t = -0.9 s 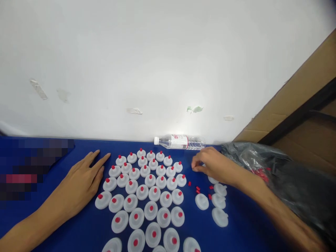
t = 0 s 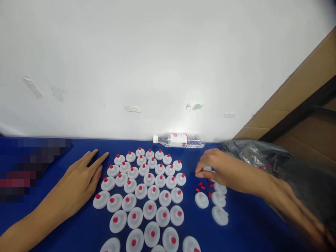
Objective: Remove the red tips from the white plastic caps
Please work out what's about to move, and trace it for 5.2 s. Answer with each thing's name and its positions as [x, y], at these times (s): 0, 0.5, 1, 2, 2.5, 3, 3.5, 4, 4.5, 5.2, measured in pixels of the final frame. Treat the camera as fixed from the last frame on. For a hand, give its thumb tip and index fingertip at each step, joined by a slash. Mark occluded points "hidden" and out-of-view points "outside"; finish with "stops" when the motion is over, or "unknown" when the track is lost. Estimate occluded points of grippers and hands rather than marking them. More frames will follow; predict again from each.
white plastic cap: [181, 179] [182, 167] hidden hidden hidden [190, 189] stops
white plastic cap: [177, 165] [177, 165] [177, 165] [177, 165] [177, 165] [177, 165] [177, 164] [196, 151] [198, 156] hidden
small red tip: [183, 176] [187, 164] hidden hidden [199, 178] stops
small red tip: [179, 161] [179, 161] [179, 161] [179, 161] [179, 161] [179, 161] [179, 160] [192, 148] [192, 150] hidden
right hand: [197, 177]/[197, 179] [185, 170]/[186, 170] [190, 159]/[192, 168] [195, 171]/[206, 179] [198, 164]/[196, 172] [186, 191]/[187, 192] [182, 175]/[173, 168] [191, 153]/[188, 143] [193, 150]/[193, 157] [193, 158]/[195, 167]

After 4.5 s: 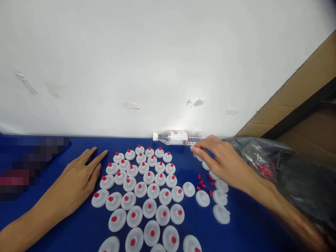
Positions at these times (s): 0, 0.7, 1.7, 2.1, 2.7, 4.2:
small red tip: [192, 148] hidden [198, 173] stops
right hand: [194, 147]/[194, 155] [194, 156]/[196, 165] [194, 152]/[190, 151] [195, 155]/[191, 155] [182, 182]/[179, 176] [197, 150]/[205, 160]

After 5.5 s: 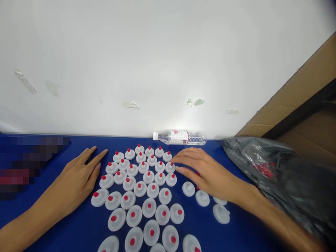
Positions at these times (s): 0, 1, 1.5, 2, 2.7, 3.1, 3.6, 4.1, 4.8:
white plastic cap: [170, 167] [202, 144] [214, 140] [209, 165] [180, 162] stops
white plastic cap: [167, 157] [167, 157] [167, 157] [167, 157] [167, 157] [167, 157] [175, 157] [195, 147] hidden
small red tip: [172, 164] [204, 132] [203, 152] [202, 166] hidden hidden hidden hidden hidden
right hand: [178, 170]/[170, 164] [201, 137]/[194, 141] [217, 129]/[215, 145] [203, 167]/[204, 167] [180, 161]/[179, 160] [181, 162]/[179, 162] [175, 165]/[170, 156] [190, 146]/[190, 149] [195, 154]/[208, 166]

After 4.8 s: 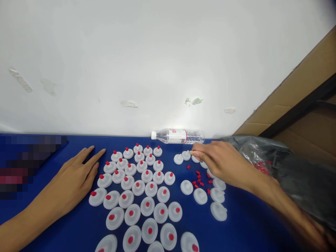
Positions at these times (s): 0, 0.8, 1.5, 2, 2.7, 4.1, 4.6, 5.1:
white plastic cap: [170, 178] [170, 178] [170, 178] [182, 162] [198, 151] [203, 163] [201, 155] [183, 177]
small red tip: [172, 174] [172, 174] [172, 174] [186, 157] hidden [197, 165] hidden hidden
right hand: [193, 153]/[206, 164] [185, 160]/[180, 163] [180, 166]/[179, 164] [181, 161]/[179, 162] [194, 142]/[192, 158] [194, 168]/[197, 167] [190, 156]/[184, 158] [178, 169]/[178, 173]

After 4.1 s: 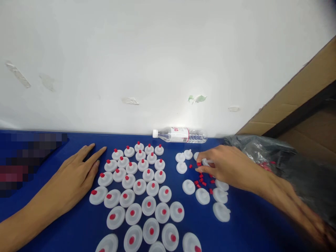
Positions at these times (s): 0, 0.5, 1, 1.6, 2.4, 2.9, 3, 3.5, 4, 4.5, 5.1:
white plastic cap: [206, 162] [205, 155] [186, 176] [181, 173] stops
white plastic cap: [192, 243] [192, 243] [192, 243] [192, 243] [191, 178] [202, 157] [204, 160] [204, 164] [200, 168] [194, 173] [192, 174]
small red tip: [197, 248] [197, 248] [197, 248] [197, 248] [191, 167] [195, 165] [195, 165] [198, 164] hidden hidden hidden
right hand: [197, 167]/[200, 167] [194, 155]/[186, 157] [180, 169]/[180, 172] [186, 170]/[186, 170] [188, 176]/[184, 176] [196, 145]/[199, 164] [196, 146]/[203, 165] [196, 164]/[204, 169] [197, 154]/[187, 150] [191, 171]/[193, 172] [183, 221]/[179, 217]

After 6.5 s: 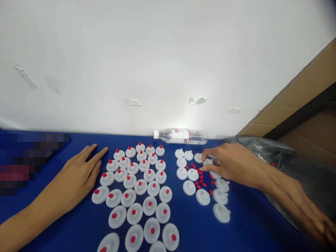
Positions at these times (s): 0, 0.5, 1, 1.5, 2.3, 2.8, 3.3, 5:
white plastic cap: [208, 163] [212, 147] [208, 155] [208, 155] [208, 155] [208, 155] [208, 155] hidden
white plastic cap: hidden hidden hidden hidden [216, 154] [219, 165] [226, 152] hidden
small red tip: hidden hidden hidden hidden hidden [212, 166] [207, 177] hidden
right hand: [202, 165]/[204, 161] [206, 145]/[205, 147] [203, 146]/[204, 148] unknown

